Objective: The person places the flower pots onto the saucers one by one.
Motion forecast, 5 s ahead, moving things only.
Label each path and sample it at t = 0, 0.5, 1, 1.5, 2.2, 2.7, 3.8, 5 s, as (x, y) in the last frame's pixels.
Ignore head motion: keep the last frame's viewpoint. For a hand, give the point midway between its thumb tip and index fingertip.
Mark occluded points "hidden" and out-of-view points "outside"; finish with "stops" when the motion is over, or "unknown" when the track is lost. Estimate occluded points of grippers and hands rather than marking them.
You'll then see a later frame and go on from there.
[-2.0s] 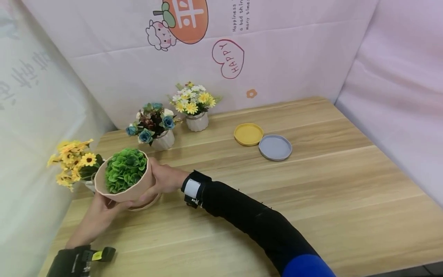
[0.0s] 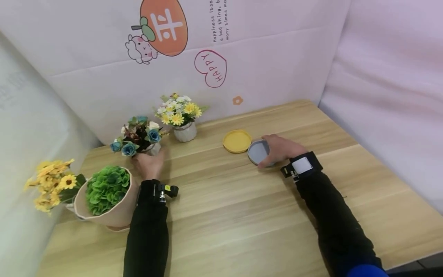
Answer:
white pot of blue and cream roses: (141, 138) (140, 139) (141, 138) (141, 137) (141, 138) (141, 138) (145, 140) (152, 143)
blue-gray saucer: (260, 152) (259, 152) (257, 152) (250, 158) (236, 170) (228, 178) (221, 186) (221, 187)
left hand: (153, 148) (153, 139) (154, 138) (155, 138) (154, 138) (155, 138) (160, 143) (165, 146)
right hand: (264, 152) (264, 154) (263, 153) (255, 160) (242, 172) (233, 180) (226, 189) (226, 189)

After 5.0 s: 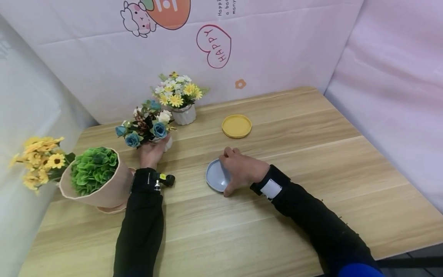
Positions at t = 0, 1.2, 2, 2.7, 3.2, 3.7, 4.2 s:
white pot of blue and cream roses: (149, 127) (154, 131) (161, 136) (171, 140) (179, 141) (183, 142) (187, 143)
left hand: (163, 131) (170, 139) (179, 147) (184, 146) (190, 160) (192, 164) (195, 163)

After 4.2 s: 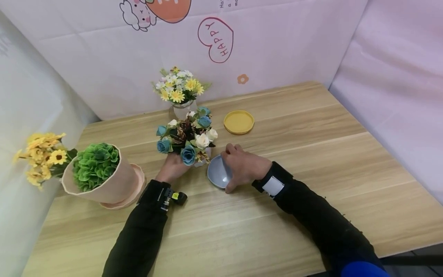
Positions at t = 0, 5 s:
white pot of blue and cream roses: (188, 139) (171, 140)
blue-gray saucer: (221, 172) (178, 166)
left hand: (196, 160) (183, 153)
right hand: (227, 174) (182, 152)

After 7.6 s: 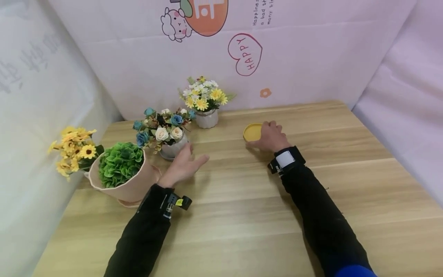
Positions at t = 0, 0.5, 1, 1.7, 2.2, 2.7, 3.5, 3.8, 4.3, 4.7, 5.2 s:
white pot of yellow and white daisies: (205, 102) (205, 102) (205, 100) (205, 101) (206, 104) (210, 107) (221, 112) (225, 116) (227, 119) (228, 123) (226, 127)
yellow saucer: (255, 134) (256, 137) (245, 161) (236, 186) stops
left hand: (203, 148) (211, 124) (208, 116) (207, 108) (210, 110) (212, 115) (227, 119) (232, 123) (235, 127) (234, 130) (233, 134)
right hand: (259, 136) (261, 138) (250, 162) (241, 191) stops

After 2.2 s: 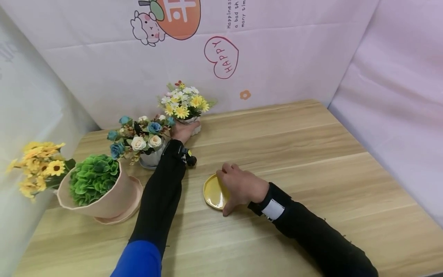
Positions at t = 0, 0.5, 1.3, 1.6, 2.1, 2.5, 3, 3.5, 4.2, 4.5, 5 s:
white pot of yellow and white daisies: (186, 108) (190, 111) (201, 116) (205, 119) (207, 123) (207, 127) (205, 131) (203, 136) (200, 142) (199, 144) (198, 147)
left hand: (191, 114) (192, 119) (208, 122) (213, 126) (216, 130) (215, 133) (215, 138) (213, 144) (209, 149) (208, 150) (206, 151)

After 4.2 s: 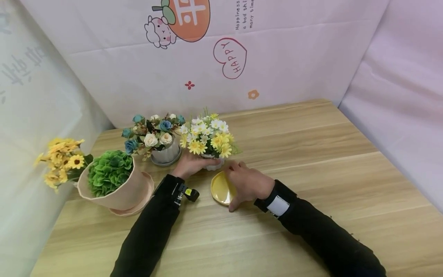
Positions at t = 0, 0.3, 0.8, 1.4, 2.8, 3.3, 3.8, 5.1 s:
white pot of yellow and white daisies: (208, 140) (207, 142) (207, 144) (209, 145) (228, 166) (226, 167) (226, 168) (212, 158)
yellow saucer: (225, 188) (224, 188) (223, 189) (228, 196) (228, 196) (228, 196) (226, 202) (212, 191)
left hand: (217, 147) (216, 148) (214, 149) (218, 147) (237, 175) (237, 177) (233, 175) (222, 172)
right hand: (230, 189) (230, 188) (230, 187) (230, 176) unknown

